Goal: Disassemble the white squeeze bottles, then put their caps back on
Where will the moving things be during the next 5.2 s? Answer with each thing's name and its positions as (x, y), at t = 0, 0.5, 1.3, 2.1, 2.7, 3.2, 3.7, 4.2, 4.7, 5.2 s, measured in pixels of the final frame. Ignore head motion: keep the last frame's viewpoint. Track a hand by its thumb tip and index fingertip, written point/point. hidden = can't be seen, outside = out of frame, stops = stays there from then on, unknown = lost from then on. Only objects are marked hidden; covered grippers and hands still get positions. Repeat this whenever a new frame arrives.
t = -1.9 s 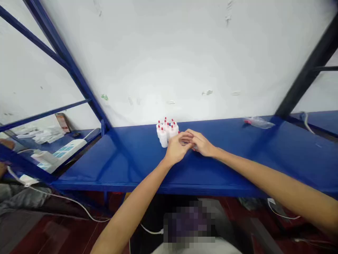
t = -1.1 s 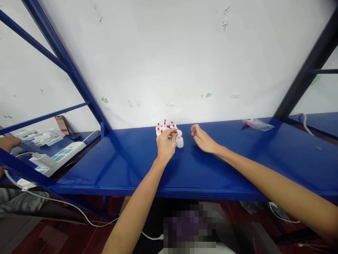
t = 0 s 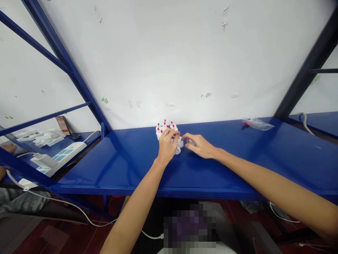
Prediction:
white nozzle cap: (177, 150) (181, 144) (182, 131) (195, 148) (184, 152) (182, 151) (186, 150) (187, 146) (186, 147) (190, 141)
left hand: (177, 134)/(181, 135) (171, 133)/(177, 131) (183, 154)/(184, 152) (178, 154)/(174, 162) (178, 144)/(184, 141) (177, 143)/(182, 144) (181, 147)/(184, 145) (184, 151)/(179, 162) unknown
right hand: (186, 144)/(181, 142) (179, 152)/(177, 145) (181, 125)/(189, 133) (190, 139)/(194, 148) (180, 145)/(182, 153) (179, 139)/(178, 151) (179, 142)/(184, 152) (182, 138)/(184, 148) (182, 139)/(185, 149) (187, 137)/(189, 145)

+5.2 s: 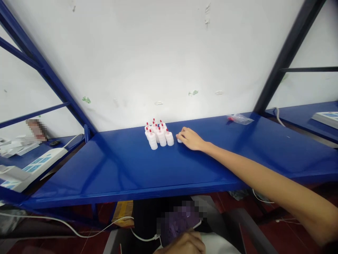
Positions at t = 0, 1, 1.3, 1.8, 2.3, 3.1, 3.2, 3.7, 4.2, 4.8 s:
clear plastic bag of red tips: (239, 119) (216, 128) (213, 128) (214, 131) (211, 132) (204, 134) (203, 135) (205, 134) (221, 123) (220, 120)
small red tip cap: hidden hidden hidden hidden hidden hidden hidden hidden (194, 143) (178, 143)
left hand: outside (197, 150)/(199, 148) (204, 143)/(206, 141) (211, 141)/(208, 142) (205, 136)/(206, 137) (199, 138)/(200, 136) (199, 138)/(199, 137) (199, 138)/(199, 136) (194, 145)/(196, 144) (178, 144)/(180, 144)
right hand: (176, 136)/(179, 143) (213, 123)/(208, 120) (214, 130)/(208, 125) (215, 130)/(215, 131) (211, 128)/(212, 130) (205, 140)/(201, 132) (205, 141)/(201, 133) (207, 141)/(202, 134) (220, 129)/(221, 123) (178, 141)/(179, 143)

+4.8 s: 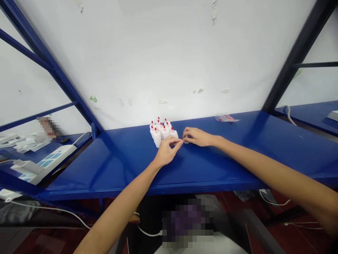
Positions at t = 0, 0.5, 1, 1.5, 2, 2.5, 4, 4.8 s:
white nozzle cap: hidden (190, 142) (187, 140) (186, 141) (182, 145) (183, 143) hidden hidden
small red tip cap: (183, 141) (183, 142) (186, 148) (190, 156) (195, 167) (181, 146) hidden hidden
left hand: (182, 142)/(184, 143) (183, 143)/(184, 143) (208, 219)/(208, 220) (203, 225)/(206, 229) (194, 171)/(197, 167) (181, 148)/(184, 146) (181, 151)/(184, 150) (181, 151)/(184, 149)
right hand: (182, 140)/(183, 141) (187, 146)/(189, 141) (185, 142)/(187, 142) (182, 143)/(186, 142) (180, 152)/(178, 145) (179, 147)/(176, 146) (176, 150)/(180, 152) (180, 152)/(183, 152)

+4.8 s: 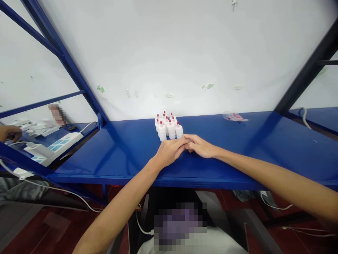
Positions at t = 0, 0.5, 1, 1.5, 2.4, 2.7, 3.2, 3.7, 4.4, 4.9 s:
white nozzle cap: hidden hidden hidden (189, 139) (190, 143) (189, 141) (186, 138) hidden hidden (184, 120)
small red tip cap: hidden hidden hidden (185, 140) (186, 145) (185, 143) (182, 139) hidden hidden (187, 114)
left hand: (185, 146)/(188, 144) (186, 145)/(188, 143) (185, 145)/(188, 145) (183, 143)/(186, 141) (188, 146)/(185, 150) (186, 144)/(185, 148) (182, 140)/(185, 136) (185, 143)/(187, 141) (183, 141)/(184, 140) (182, 141)/(179, 149)
right hand: (184, 147)/(187, 147) (184, 144)/(187, 146) (183, 145)/(187, 145) (182, 143)/(185, 142) (189, 136)/(196, 144) (186, 137)/(190, 143) (184, 137)/(181, 141) (182, 142)/(186, 143) (181, 140)/(181, 137) (185, 116)/(185, 118)

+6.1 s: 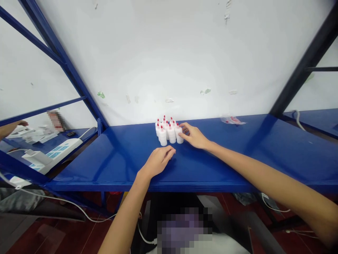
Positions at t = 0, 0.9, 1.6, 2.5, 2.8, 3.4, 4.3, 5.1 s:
white nozzle cap: (179, 130) (179, 144) (172, 155) stops
stack of white nozzle caps: (180, 137) (179, 147) (170, 157) stops
small red tip cap: (178, 125) (182, 139) (176, 149) hidden hidden (182, 140) (186, 146) (183, 146)
left hand: (175, 150)/(176, 156) (183, 145)/(184, 139) (174, 155)/(172, 151) (175, 156)/(170, 154) stops
right hand: (180, 134)/(179, 128) (188, 146)/(181, 142) (176, 152)/(177, 151) (174, 154)/(177, 152) (175, 153)/(178, 151) (183, 142)/(180, 141) (181, 152)/(176, 148) (185, 147)/(181, 145)

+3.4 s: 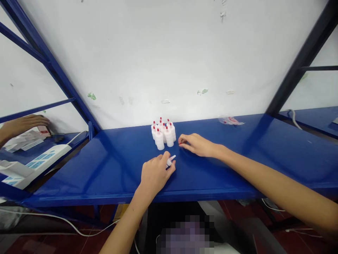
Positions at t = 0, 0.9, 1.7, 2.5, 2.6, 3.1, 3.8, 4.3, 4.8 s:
white nozzle cap: (170, 162) (169, 160) (170, 160) (194, 136) stops
white nozzle cap: hidden hidden hidden (172, 161) (173, 162) (171, 163) (171, 161) (171, 158) (194, 133)
small red tip cap: (180, 144) (185, 150) (182, 150) stops
small red tip cap: hidden hidden hidden (177, 156) (179, 156) (173, 156) (184, 149) stops
left hand: (172, 161)/(168, 161) (172, 160)/(167, 159) (172, 161)/(168, 159) (178, 162)/(174, 159) (179, 164)/(174, 159) (174, 162)/(174, 165) (175, 162)/(173, 158) (177, 162)/(171, 150) (166, 156)/(166, 167)
right hand: (181, 146)/(178, 145) (179, 157)/(174, 153) (183, 151)/(179, 149) (191, 132)/(198, 136) (186, 134)/(195, 139) (172, 159)/(181, 165) (185, 151)/(187, 151) (175, 155)/(180, 158) (196, 129)/(199, 133)

